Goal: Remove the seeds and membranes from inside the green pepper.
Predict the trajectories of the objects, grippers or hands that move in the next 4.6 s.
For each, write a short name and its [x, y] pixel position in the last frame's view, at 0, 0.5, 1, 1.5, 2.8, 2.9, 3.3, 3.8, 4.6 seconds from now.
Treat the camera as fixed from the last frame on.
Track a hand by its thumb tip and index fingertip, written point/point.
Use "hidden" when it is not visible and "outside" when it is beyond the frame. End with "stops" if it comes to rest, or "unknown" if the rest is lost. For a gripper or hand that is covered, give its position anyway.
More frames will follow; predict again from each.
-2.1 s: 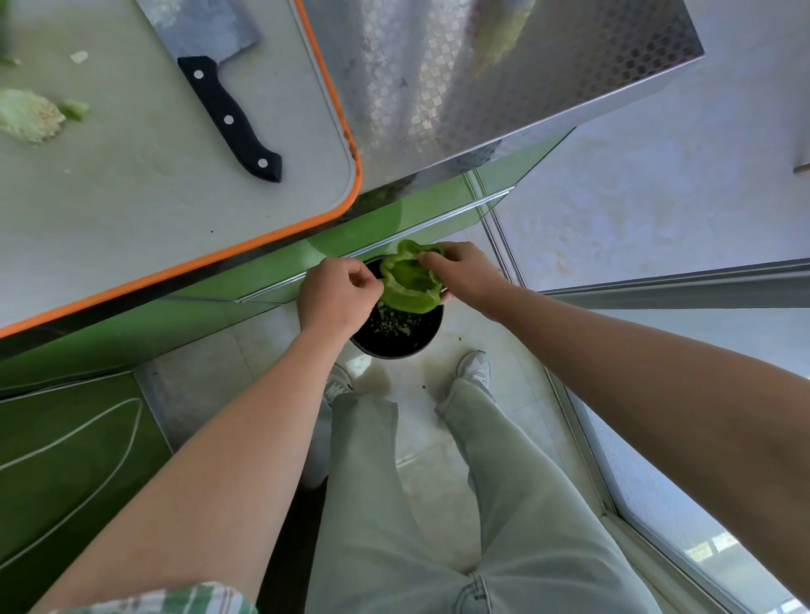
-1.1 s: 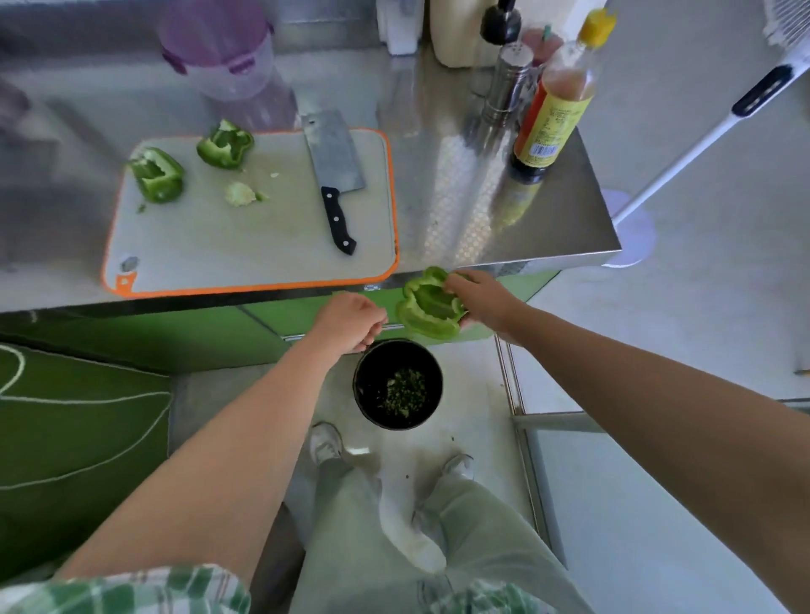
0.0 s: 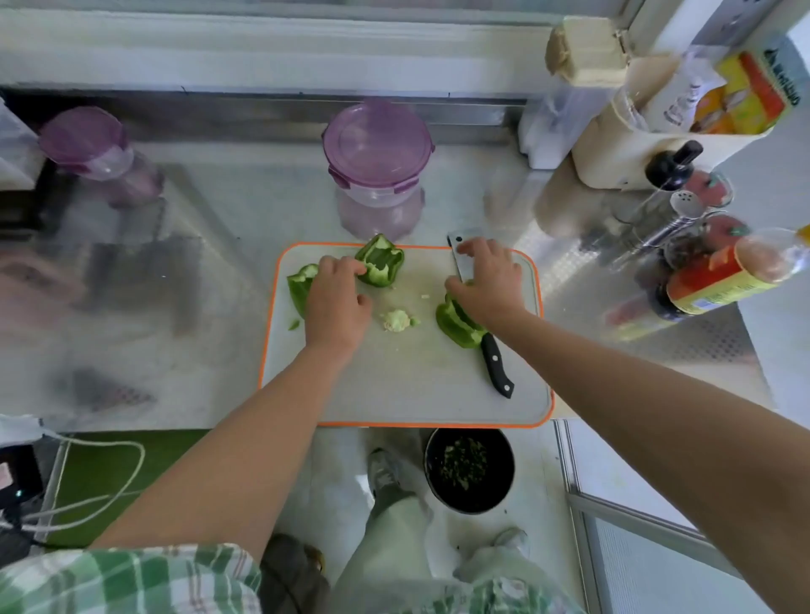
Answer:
green pepper piece: [380, 261] [369, 265] [370, 278] [487, 467] [549, 513] [547, 514] [523, 518] [501, 517] [505, 522]
pale pepper seed core: [396, 320] [392, 322] [422, 298] [550, 516] hidden hidden hidden hidden hidden
left hand: [354, 298]/[359, 271] [358, 275]/[363, 264] [365, 290]/[361, 279] [473, 455]/[484, 478] [547, 518]/[534, 529] [551, 521]/[534, 516] [521, 511]/[508, 520] [496, 496]/[485, 511] [497, 496]/[490, 505]
right hand: [452, 279]/[460, 252] [385, 328]/[387, 296] [408, 308]/[415, 305] [530, 513]/[536, 512] [553, 510]/[558, 491] [556, 508]/[558, 493] [543, 497]/[536, 505] [508, 524]/[508, 515] [503, 515]/[516, 522]

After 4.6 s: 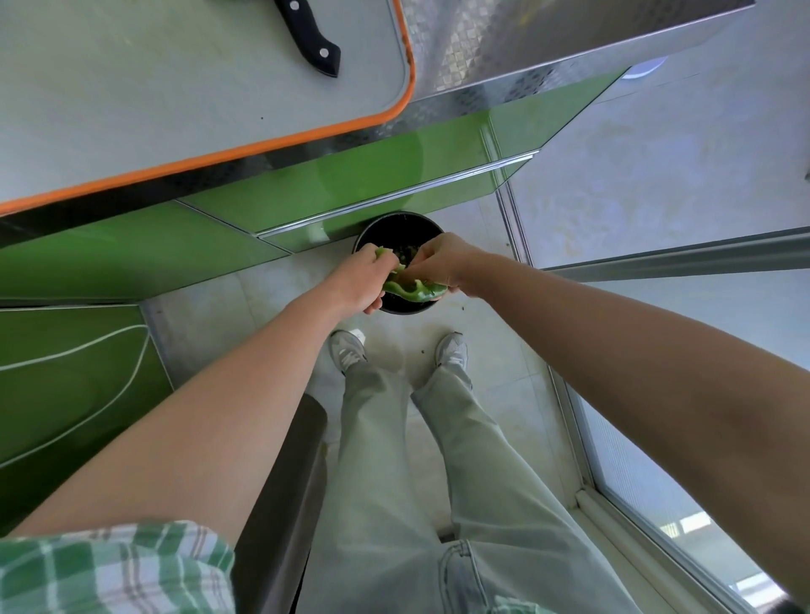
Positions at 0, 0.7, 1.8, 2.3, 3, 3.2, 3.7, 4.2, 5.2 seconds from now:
green pepper piece: [409, 284] [406, 286] [394, 279] [393, 275] [388, 273] [385, 271] [384, 272] [382, 267] [377, 266]
left hand: [392, 257]/[389, 272] [398, 251]/[384, 264] [385, 248]/[372, 252] [384, 244]/[371, 248] [377, 244]/[366, 246] [374, 241]/[364, 240] [377, 241]/[365, 245] [371, 240]/[361, 243] [366, 236]/[355, 241]
right hand: [404, 277]/[417, 277] [401, 271]/[416, 269] [391, 283]/[401, 273] [389, 266]/[399, 268] [393, 263]/[399, 269] [395, 257]/[397, 261] [396, 266]/[396, 268] [414, 247]/[408, 246] [384, 253]/[387, 254]

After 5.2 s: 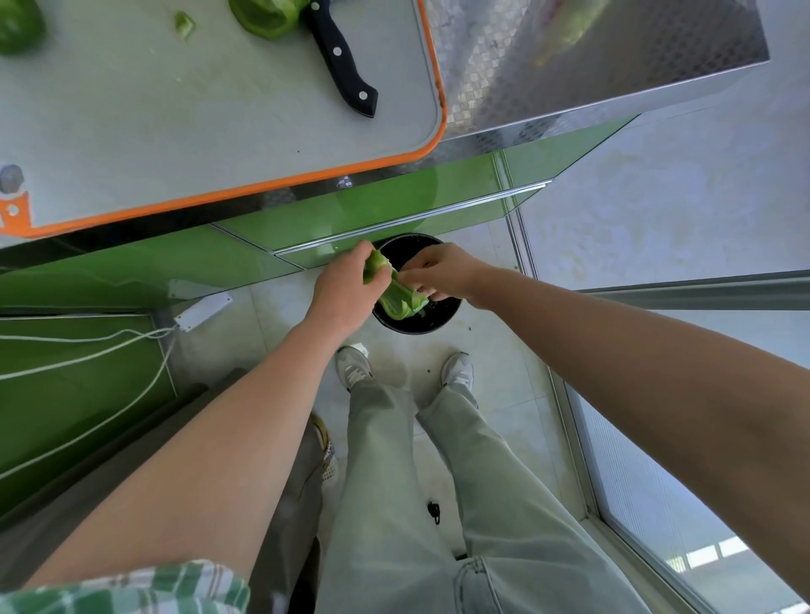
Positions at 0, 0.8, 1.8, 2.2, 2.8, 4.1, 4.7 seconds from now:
left hand: [387, 263]/[377, 267] [376, 259]/[367, 265] [350, 253]/[363, 277] [407, 290]/[388, 270] [402, 290]/[403, 274] [397, 293]/[386, 282] [391, 292]/[381, 279]
right hand: [403, 279]/[406, 280] [438, 277]/[430, 275] [423, 284]/[412, 279] [422, 286]/[414, 280] [397, 288]/[421, 279] [405, 282]/[415, 278] [400, 277]/[407, 275]

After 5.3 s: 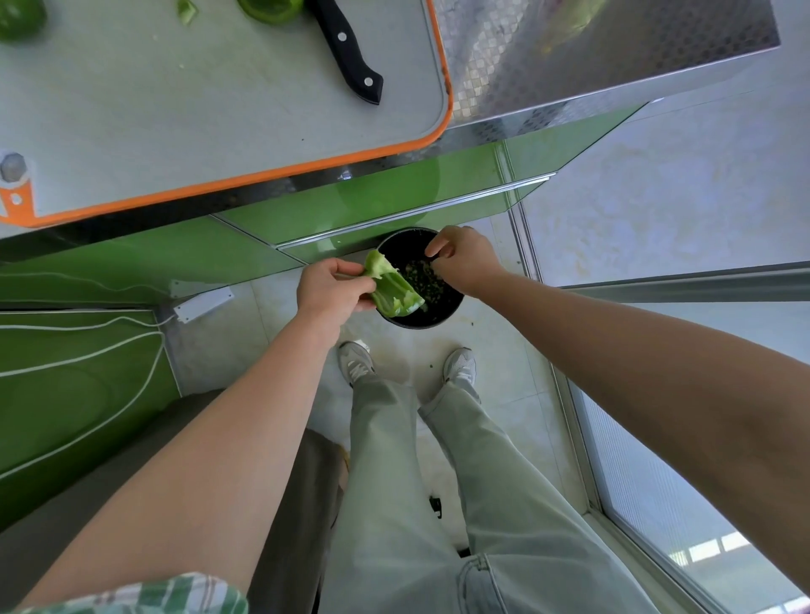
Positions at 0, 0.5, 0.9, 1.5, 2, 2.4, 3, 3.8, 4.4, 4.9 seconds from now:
green pepper piece: [392, 286] [397, 283] [400, 285] [402, 285] [389, 282] [394, 291] [401, 281] [379, 282] [387, 278] [381, 267]
left hand: [371, 287]/[363, 276] [390, 264]/[389, 266] [385, 285]/[398, 271] [384, 279]/[402, 264] [375, 279]/[384, 261] [391, 280]/[386, 265] [394, 274]/[386, 260] [369, 288]/[356, 260] [391, 300]/[390, 277] [377, 283]/[379, 258]
right hand: [448, 263]/[423, 255] [403, 271]/[405, 251] [394, 270]/[396, 255] [406, 253]/[408, 256] [425, 251]/[443, 257] [403, 270]/[414, 264] [410, 276]/[419, 281] [405, 284]/[407, 283] [402, 306]/[408, 313] [418, 275]/[422, 277]

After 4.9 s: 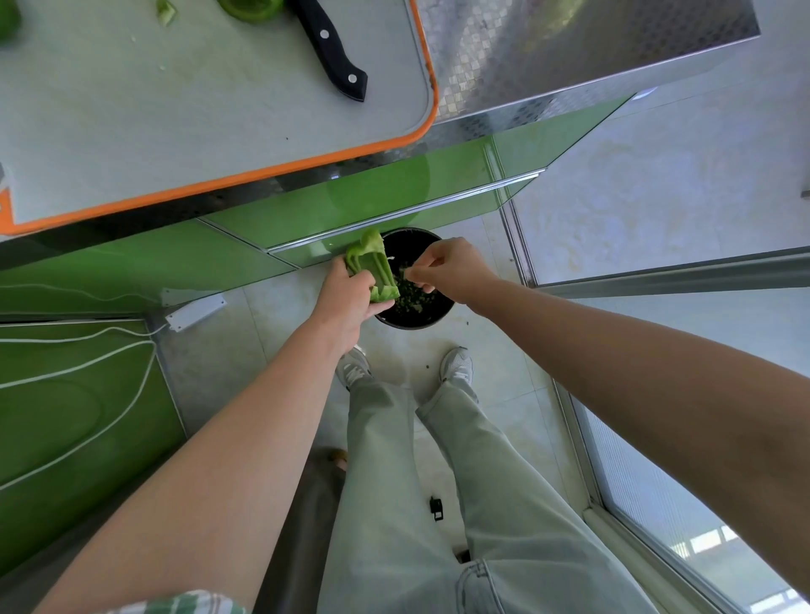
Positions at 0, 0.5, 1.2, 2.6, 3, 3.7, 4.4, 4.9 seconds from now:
green pepper piece: [372, 267] [369, 262] [376, 263] [375, 207] [213, 99] [224, 104] stops
green pepper piece: [9, 18] [9, 18] [9, 18] [9, 18] [9, 18] [20, 13] [25, 20] outside
left hand: [369, 283]/[370, 258] [364, 282]/[365, 254] [368, 274]/[369, 251] [342, 203]/[343, 228] [41, 64]/[95, 88] outside outside outside
right hand: [410, 274]/[414, 275] [421, 254]/[422, 274] [400, 262]/[406, 273] [377, 185]/[378, 172] [218, 52]/[202, 31] outside outside outside

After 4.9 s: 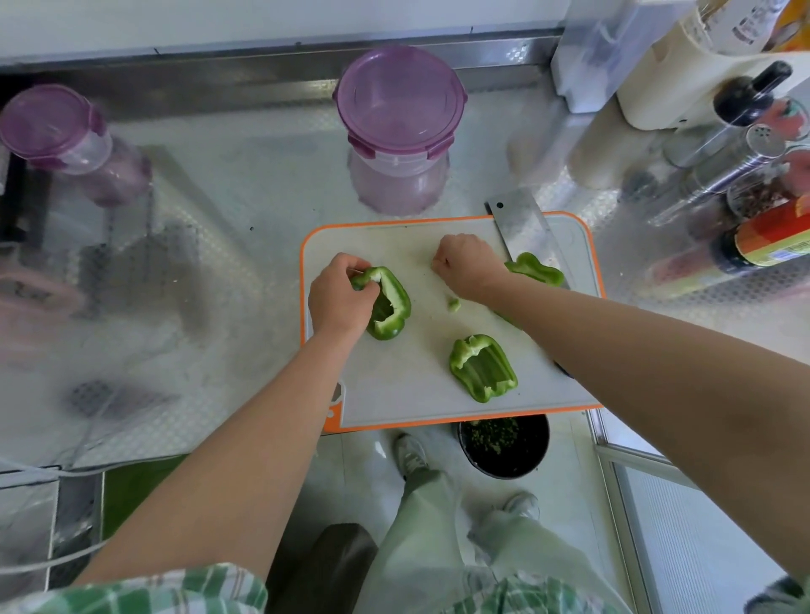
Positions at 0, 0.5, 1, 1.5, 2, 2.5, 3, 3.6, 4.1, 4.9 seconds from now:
green pepper piece: [482, 367] [482, 367] [482, 367] [482, 367] [421, 277] [410, 276] stops
green pepper piece: [385, 303] [394, 309] [390, 344] [409, 359] [409, 359] [409, 359] [409, 359] [409, 359] [427, 365] outside
left hand: [370, 281]/[366, 266] [379, 289]/[373, 277] [374, 312]/[373, 300] [421, 313]/[414, 296] [403, 278]/[375, 277] [403, 265]/[378, 271] [304, 291]/[303, 297] [342, 303]/[342, 295] [385, 309]/[380, 310] [577, 431]/[587, 450]
right hand: [439, 255]/[446, 260] [454, 270]/[450, 267] [430, 319]/[438, 313] [452, 278]/[458, 287] [494, 268]/[483, 287] [442, 335]/[450, 329] [430, 302]/[438, 308] [421, 293]/[425, 310] [417, 324]/[442, 337] [577, 457]/[611, 482]

